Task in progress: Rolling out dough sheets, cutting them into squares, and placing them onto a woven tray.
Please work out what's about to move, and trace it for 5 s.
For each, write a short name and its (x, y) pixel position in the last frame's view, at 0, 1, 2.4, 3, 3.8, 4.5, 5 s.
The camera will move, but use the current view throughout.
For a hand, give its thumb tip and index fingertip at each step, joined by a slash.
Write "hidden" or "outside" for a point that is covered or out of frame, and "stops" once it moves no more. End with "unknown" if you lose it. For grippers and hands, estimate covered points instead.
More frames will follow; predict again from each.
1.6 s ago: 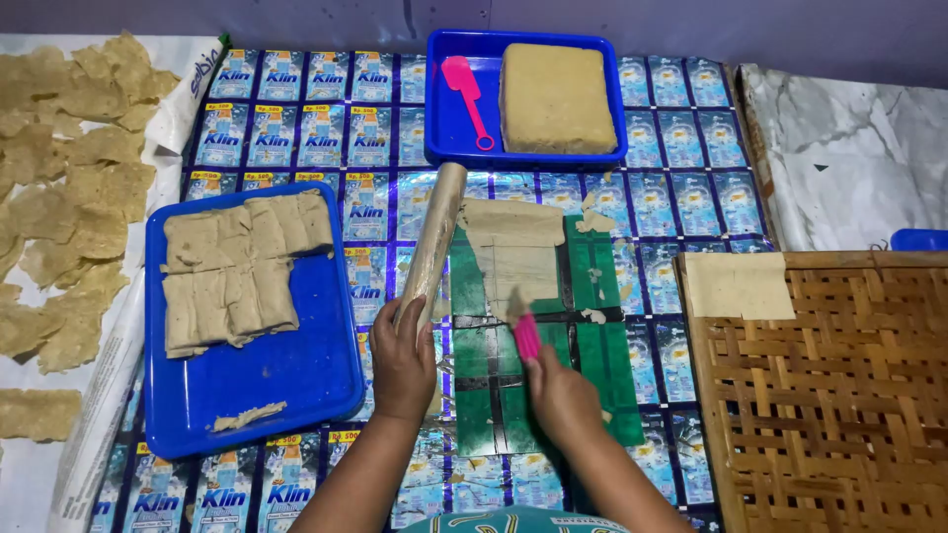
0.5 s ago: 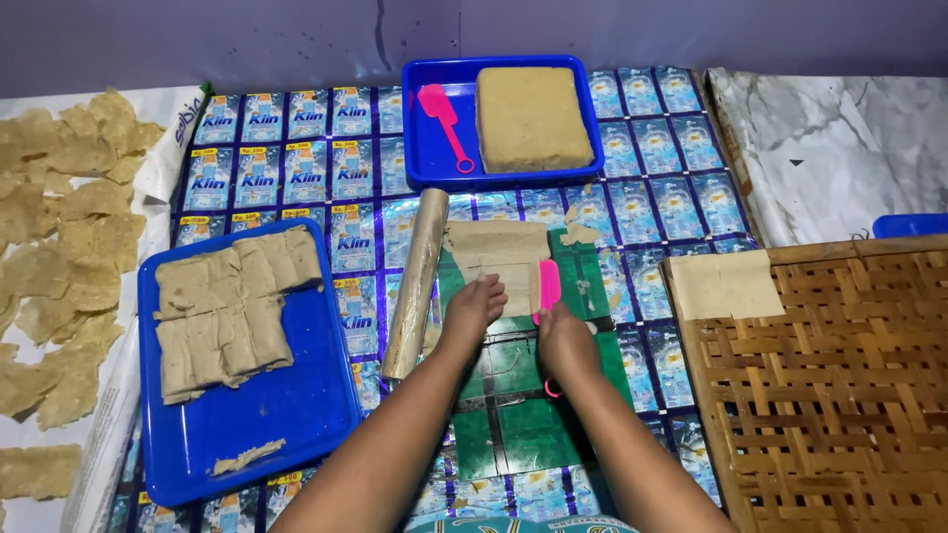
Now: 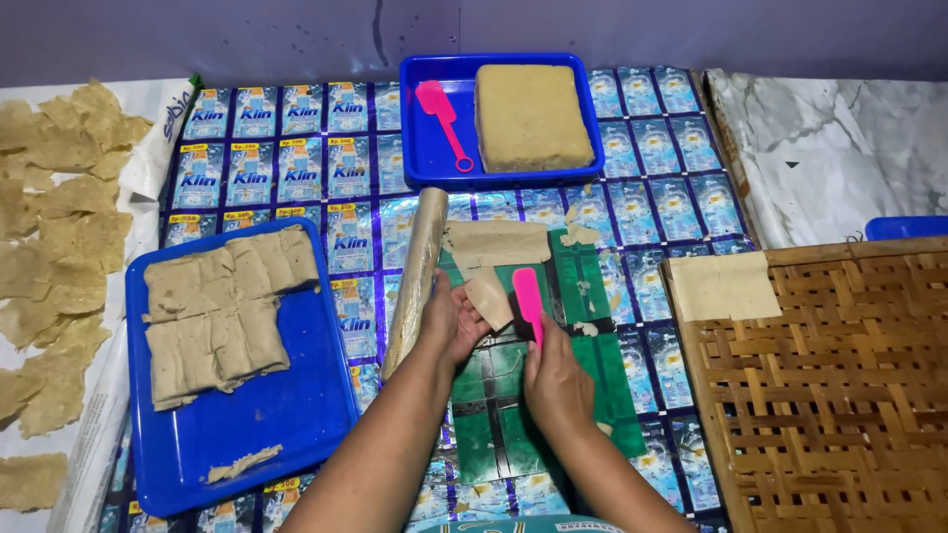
plastic-wrapped rolling pin: (415, 281) (415, 281) (415, 281) (415, 281) (407, 272) (397, 275) (391, 276)
pink plastic spatula: (532, 317) (514, 341) (532, 338) (529, 339) (514, 356) (494, 321) (473, 366)
cut dough square: (489, 299) (657, 365) (774, 278) (779, 276) (776, 284) stops
left hand: (432, 270)/(483, 276) (573, 337)/(585, 336) (595, 383)/(592, 355) (593, 384)/(590, 356) (412, 333)/(394, 305) (396, 338)/(375, 316) (391, 338)/(369, 318)
right hand: (533, 348)/(542, 316) (713, 347)/(691, 348) (820, 292)/(805, 284) (831, 300)/(817, 288) (532, 390)/(546, 381) (525, 334)/(500, 324) (512, 372)/(485, 361)

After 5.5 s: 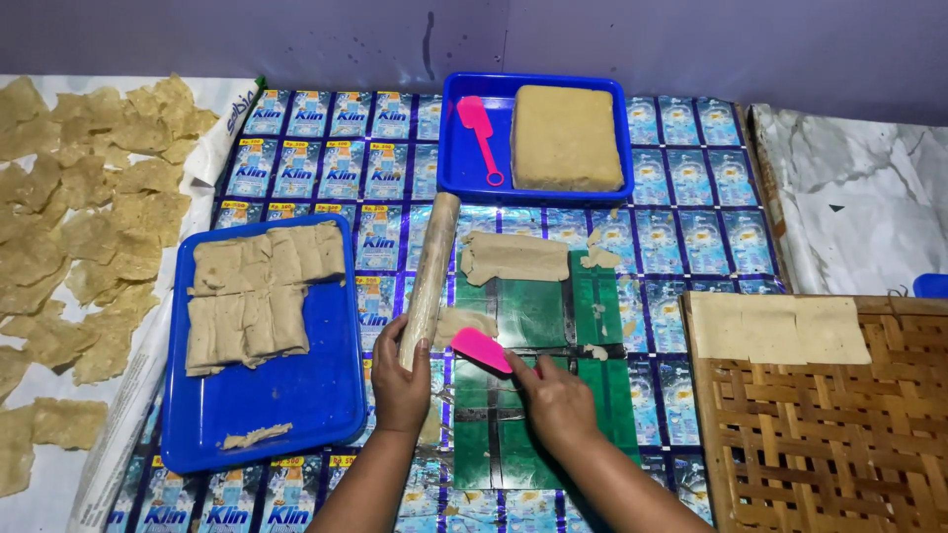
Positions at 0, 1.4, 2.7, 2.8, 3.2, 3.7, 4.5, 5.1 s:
plastic-wrapped rolling pin: (428, 281) (418, 287) (418, 287) (418, 287) (418, 287) (436, 266) (515, 272) (519, 288)
pink plastic spatula: (496, 360) (522, 422) stops
thin dough sheet: (514, 258) (520, 257) (523, 278) (520, 280) (517, 279) (514, 269) stops
left hand: (421, 347)/(405, 320) (479, 251)/(496, 226) (508, 311)/(498, 264) (513, 302)/(505, 257) (502, 301)/(495, 253) (433, 328)/(405, 287) (472, 260)/(461, 265) (463, 267)/(458, 271)
right hand: (533, 380)/(510, 348) (545, 257)/(549, 243) (549, 280)/(559, 273) (538, 265)/(549, 237) (522, 297)/(544, 254) (573, 261)/(565, 236) (561, 254)/(575, 266) (567, 258)/(576, 275)

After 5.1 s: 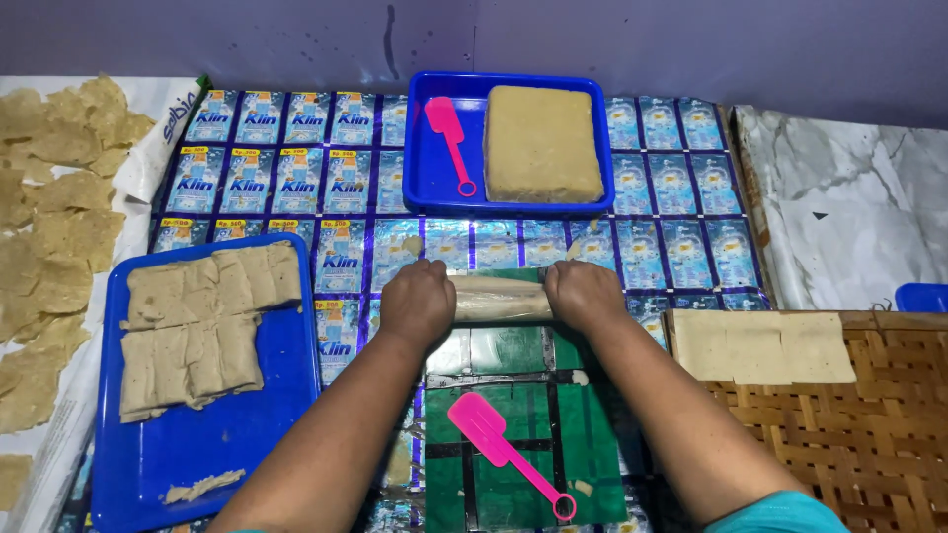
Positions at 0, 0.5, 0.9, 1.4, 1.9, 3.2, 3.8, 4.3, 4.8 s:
plastic-wrapped rolling pin: (501, 305) (496, 291) (498, 293) (498, 302) (501, 307) (503, 320) (500, 335) (500, 328) (496, 352)
left hand: (442, 280)/(437, 284) (431, 258)/(437, 268) (433, 267)/(436, 273) (433, 272)/(434, 280) (436, 287)/(438, 263) (438, 263)/(425, 215) (437, 304)/(431, 254) (439, 282)/(425, 238) (439, 333)/(431, 287)
right hand: (550, 269)/(559, 285) (551, 253)/(558, 271) (554, 256)/(561, 273) (552, 260)/(562, 277) (558, 274)/(557, 239) (539, 257)/(552, 221) (533, 293)/(535, 257) (532, 273)/(539, 237) (536, 321)/(545, 281)

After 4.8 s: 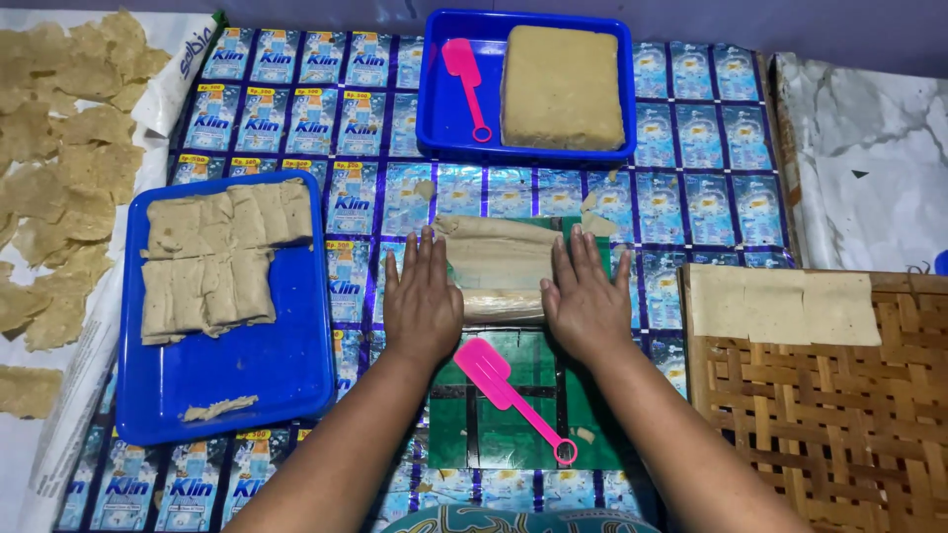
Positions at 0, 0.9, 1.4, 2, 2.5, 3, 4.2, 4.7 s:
plastic-wrapped rolling pin: (502, 305) (504, 306) (502, 311) (505, 287) (511, 245) (504, 271) (401, 251) (402, 252)
pink plastic spatula: (508, 395) (508, 395) (508, 395) (508, 395) (508, 395) (508, 395) (575, 304) (574, 258)
thin dough sheet: (499, 256) (503, 256) (498, 259) (503, 252) (512, 291) (503, 240) (501, 269) (501, 269)
left hand: (447, 287)/(441, 241) (453, 284)/(440, 244) (455, 292)/(443, 253) (466, 274)/(445, 240) (459, 184)/(440, 140) (457, 258)/(449, 222) (406, 320)/(375, 291) (408, 320)/(385, 295)
right hand: (545, 281)/(558, 241) (547, 279)/(562, 241) (543, 287)/(555, 248) (543, 269)/(578, 233) (555, 182)/(582, 143) (550, 254)/(562, 218) (583, 308)/(580, 304) (590, 258)/(594, 257)

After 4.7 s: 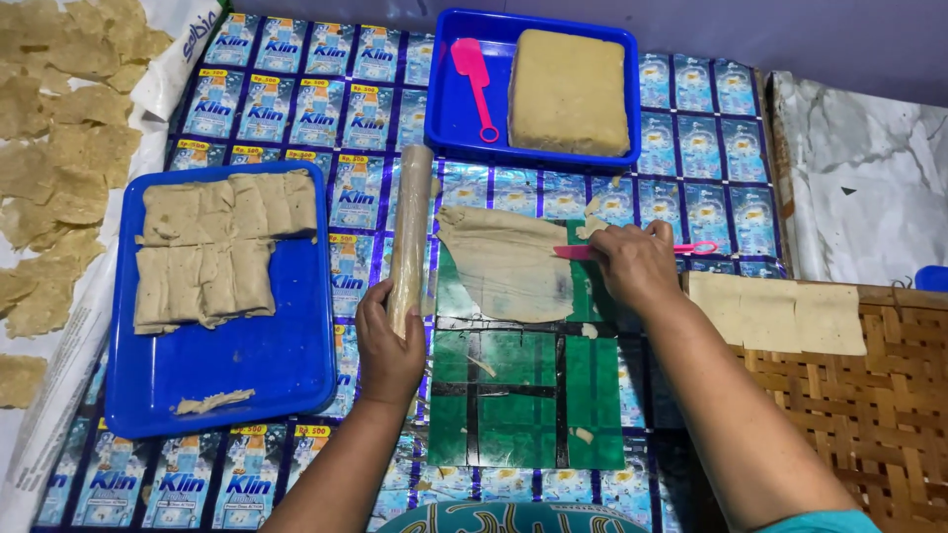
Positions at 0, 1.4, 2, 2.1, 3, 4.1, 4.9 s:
pink plastic spatula: (585, 253) (572, 264) (559, 344) (556, 340) (556, 265) (478, 298) (508, 264)
right hand: (596, 255)/(600, 253) (595, 263)/(583, 268) (554, 355)/(567, 352) (553, 352)/(566, 348) (558, 277)/(571, 278) (484, 315)/(497, 314) (517, 281)/(531, 275)

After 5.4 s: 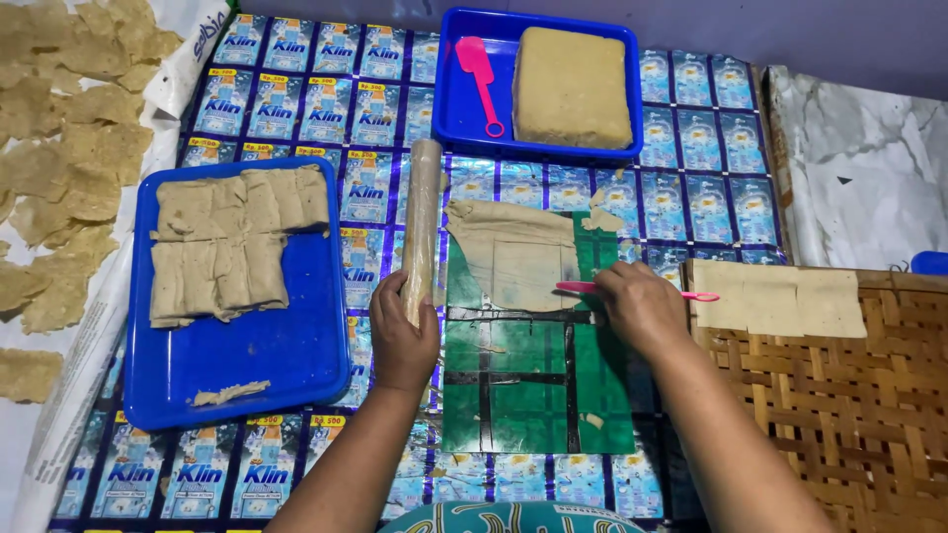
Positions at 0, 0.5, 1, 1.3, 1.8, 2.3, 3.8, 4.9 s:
pink plastic spatula: (585, 287) (573, 289) (535, 287) (527, 278) (596, 315) (601, 242) (527, 285) (520, 375)
right hand: (607, 297)/(608, 297) (591, 289)/(594, 293) (550, 289)/(552, 295) (544, 287)/(540, 285) (599, 329)/(587, 318) (612, 247)/(616, 243) (548, 293)/(550, 287) (539, 383)/(544, 378)

